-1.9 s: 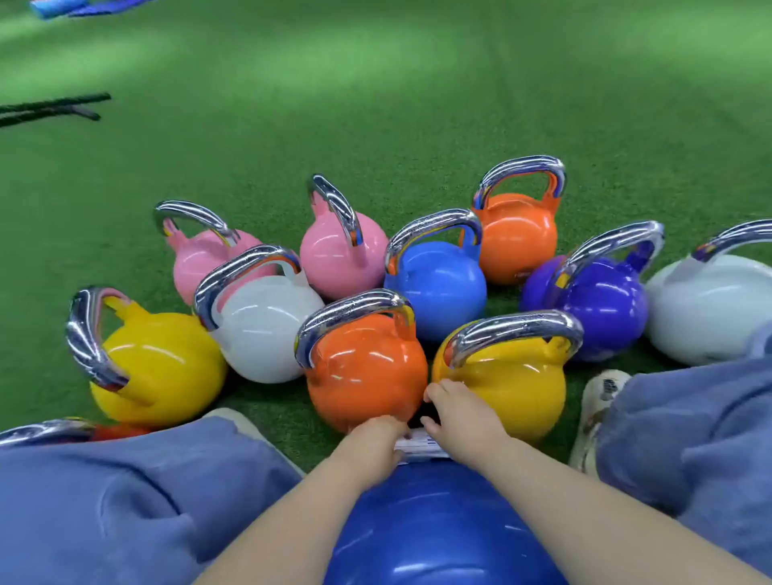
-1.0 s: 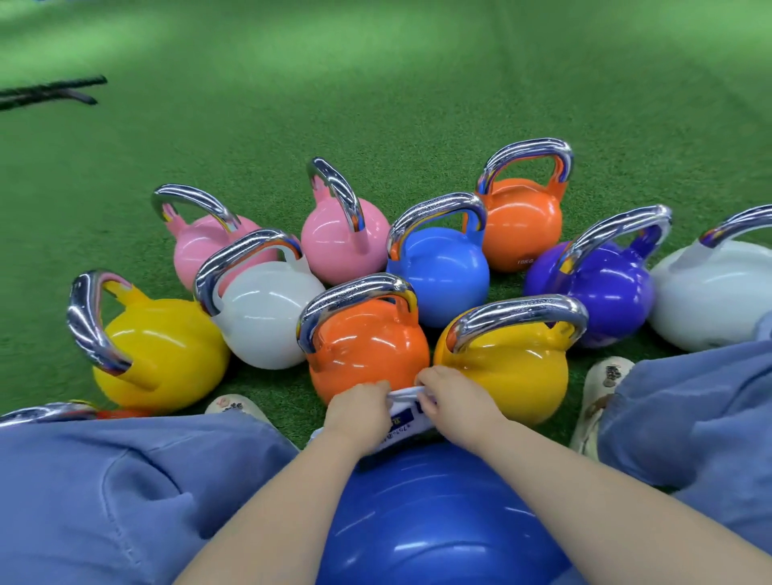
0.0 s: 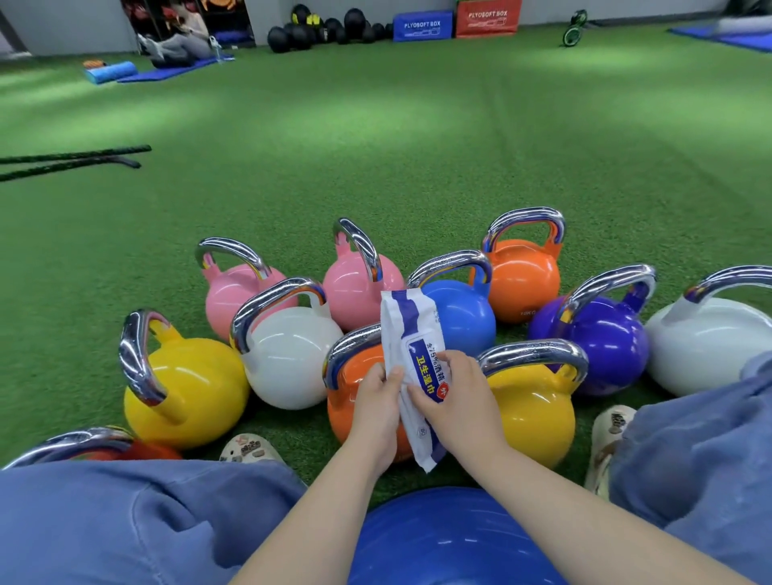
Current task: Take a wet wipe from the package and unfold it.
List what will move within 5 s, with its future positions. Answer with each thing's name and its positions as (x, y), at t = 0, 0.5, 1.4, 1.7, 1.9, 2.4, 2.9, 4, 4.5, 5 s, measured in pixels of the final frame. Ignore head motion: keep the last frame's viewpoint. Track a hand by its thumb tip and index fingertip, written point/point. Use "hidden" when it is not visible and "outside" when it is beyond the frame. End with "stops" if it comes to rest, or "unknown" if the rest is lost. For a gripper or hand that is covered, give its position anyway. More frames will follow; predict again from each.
white and blue wet wipe package: (417, 372) (418, 377) (410, 384) (417, 391) (419, 390) (421, 396) (406, 390) (379, 370) (373, 371) (396, 373)
white wet wipe: hidden hidden hidden hidden hidden hidden (415, 391) (409, 360) (458, 385) (456, 427)
left hand: (399, 366)/(412, 363) (391, 364)/(406, 356) (417, 381)/(409, 354) (424, 391)/(407, 360) (425, 386)/(408, 359) (432, 392)/(419, 369) (411, 382)/(394, 358) (379, 356)/(356, 347) (374, 351)/(353, 343) (373, 339)/(390, 341)
right hand: (409, 379)/(435, 347) (462, 375)/(471, 324) (419, 371)/(409, 359) (423, 376)/(418, 377) (421, 374)/(422, 372) (425, 419)/(430, 416) (418, 390)/(421, 398) (426, 359)/(430, 363) (459, 340)/(451, 342) (408, 370)/(398, 378)

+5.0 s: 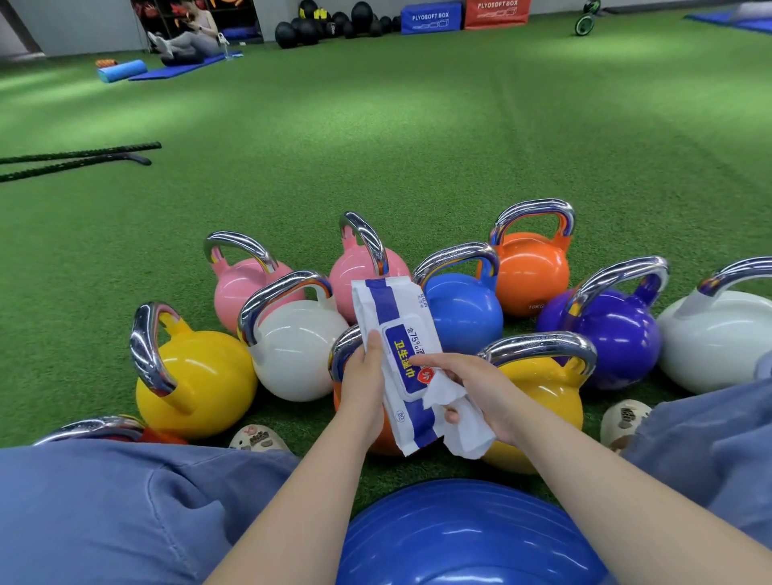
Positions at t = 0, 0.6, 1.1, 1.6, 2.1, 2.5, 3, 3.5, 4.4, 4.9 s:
white and blue wet wipe package: (401, 362) (401, 366) (420, 469) stops
white wet wipe: (461, 417) (475, 398) (465, 407) (431, 378) (423, 380) (421, 392) (413, 362) (446, 391) (424, 389) (409, 376)
left hand: (379, 330)/(395, 332) (407, 359)/(399, 344) (436, 397)/(423, 392) (425, 381)/(415, 364) (395, 358)/(402, 353) (397, 355)/(399, 354) (353, 344)/(342, 362) (436, 374)/(433, 355) (413, 364)/(428, 359) (391, 347)/(409, 347)
right hand: (413, 360)/(404, 369) (461, 352)/(450, 350) (469, 367)/(465, 368) (445, 348)/(444, 352) (452, 374)/(428, 365) (421, 382)/(423, 384) (469, 340)/(471, 350) (426, 363)/(426, 363) (468, 320)/(449, 342) (450, 341)/(449, 347)

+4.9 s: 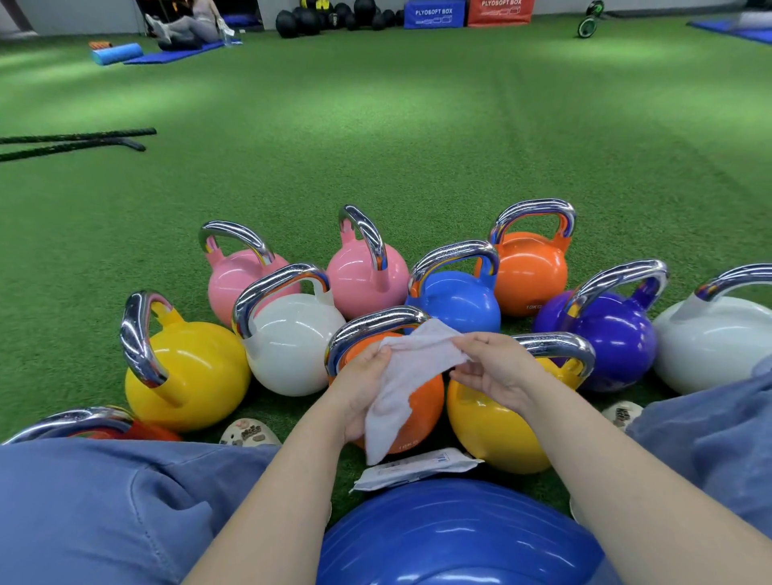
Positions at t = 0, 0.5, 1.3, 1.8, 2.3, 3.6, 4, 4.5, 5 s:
white wet wipe: (408, 374) (395, 371) (432, 356) (414, 351) (425, 347) (440, 357) (393, 330) (379, 306) (364, 292)
left hand: (390, 343)/(408, 345) (374, 328)/(394, 322) (393, 348)/(384, 339) (377, 342)/(377, 321) (385, 332)/(385, 333) (378, 323)/(394, 338) (382, 311)/(401, 308) (346, 287)/(368, 289) (332, 280)/(367, 279)
right hand: (450, 340)/(449, 346) (437, 334)/(394, 377) (450, 321)/(443, 323) (447, 332)/(447, 332) (459, 313)/(454, 329) (430, 309)/(438, 308) (434, 274)/(436, 275) (407, 278)/(405, 289) (391, 288)/(396, 309)

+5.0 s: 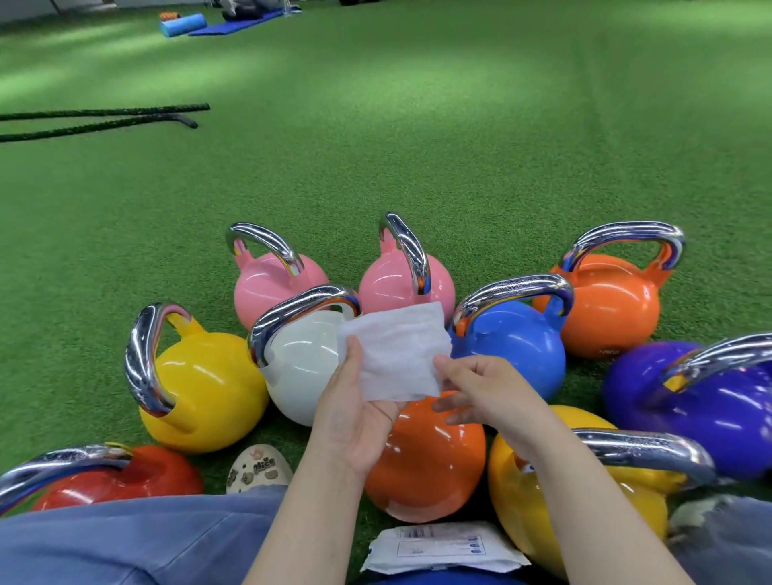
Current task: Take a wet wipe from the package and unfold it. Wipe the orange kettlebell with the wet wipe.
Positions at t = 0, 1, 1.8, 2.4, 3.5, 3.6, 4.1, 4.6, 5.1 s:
white wet wipe: (396, 352) (374, 419) (407, 379) (359, 439) (360, 435) (360, 436) (361, 432) (388, 388) (433, 367)
left hand: (357, 333)/(402, 331) (377, 378)/(377, 393) (396, 400)/(398, 378) (347, 438)/(358, 436) (370, 436)/(373, 445) (369, 437)/(371, 457) (371, 432)/(373, 425) (378, 406)/(376, 364) (431, 404)/(432, 375)
right hand: (432, 351)/(435, 381) (426, 432)/(440, 452) (425, 381)/(408, 383) (353, 429)/(354, 437) (376, 447)/(360, 409) (378, 448)/(359, 406) (382, 447)/(368, 412) (386, 411)/(376, 401) (444, 384)/(438, 384)

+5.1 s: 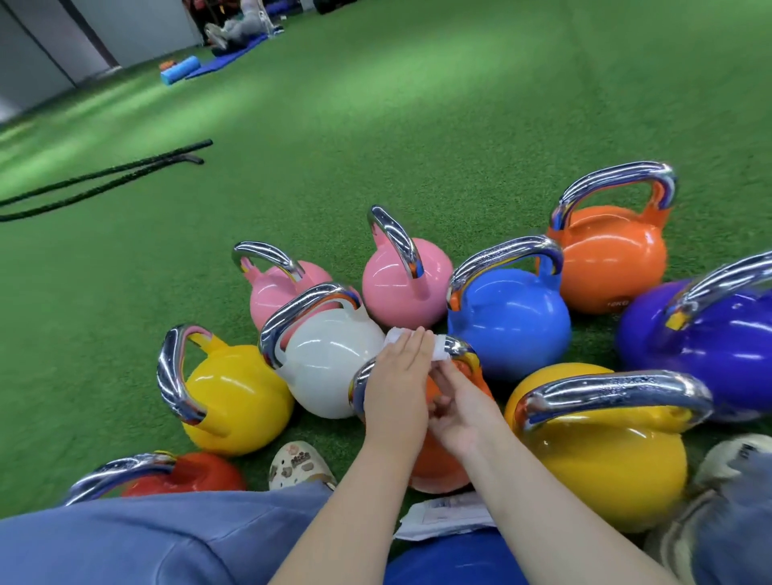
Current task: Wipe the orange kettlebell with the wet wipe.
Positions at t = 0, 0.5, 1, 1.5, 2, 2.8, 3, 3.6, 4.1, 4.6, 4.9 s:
white wet wipe: (422, 344) (452, 339) (451, 353) (462, 358) (438, 349) (467, 379) (473, 386) (475, 382) (474, 385) (427, 382) (395, 398)
left hand: (424, 378)/(426, 352) (463, 368)/(462, 356) (424, 351)/(434, 344) (409, 358)/(412, 350) (410, 358)/(413, 351) (411, 359)/(413, 355) (411, 356)/(413, 353) (406, 363)/(413, 355) (339, 402)/(349, 385) (352, 448)/(361, 425) (371, 463)/(380, 448)

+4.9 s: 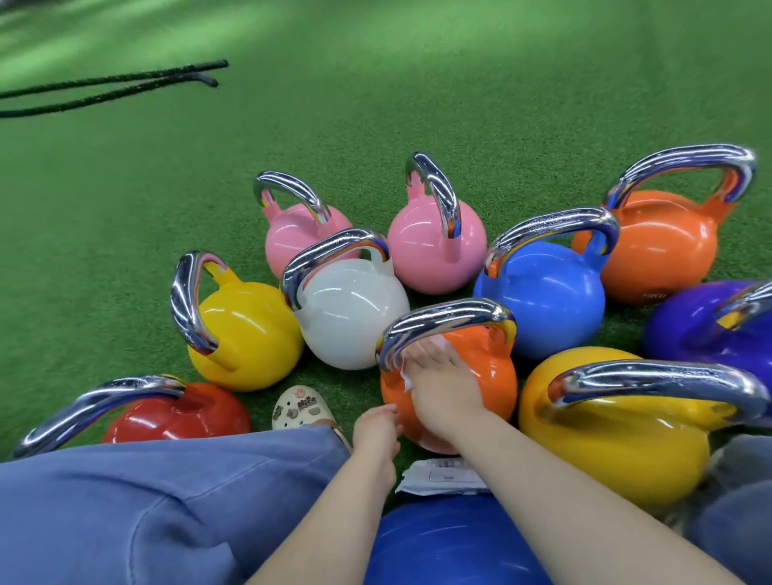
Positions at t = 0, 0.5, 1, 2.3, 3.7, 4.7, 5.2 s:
white wet wipe: (420, 356) (407, 391) (381, 386) (386, 370) (401, 359) (454, 310) (458, 280)
left hand: (386, 415)/(394, 403) (369, 416)/(379, 411) (376, 390)/(408, 393) (364, 327)/(398, 334) (377, 310)/(392, 339) (446, 301)/(451, 281) (426, 275)/(421, 257)
right hand: (417, 387)/(409, 379) (398, 436)/(404, 401) (398, 436)/(391, 409) (470, 388)/(449, 348) (471, 382)/(451, 344) (459, 281)/(448, 280) (493, 250)/(492, 216)

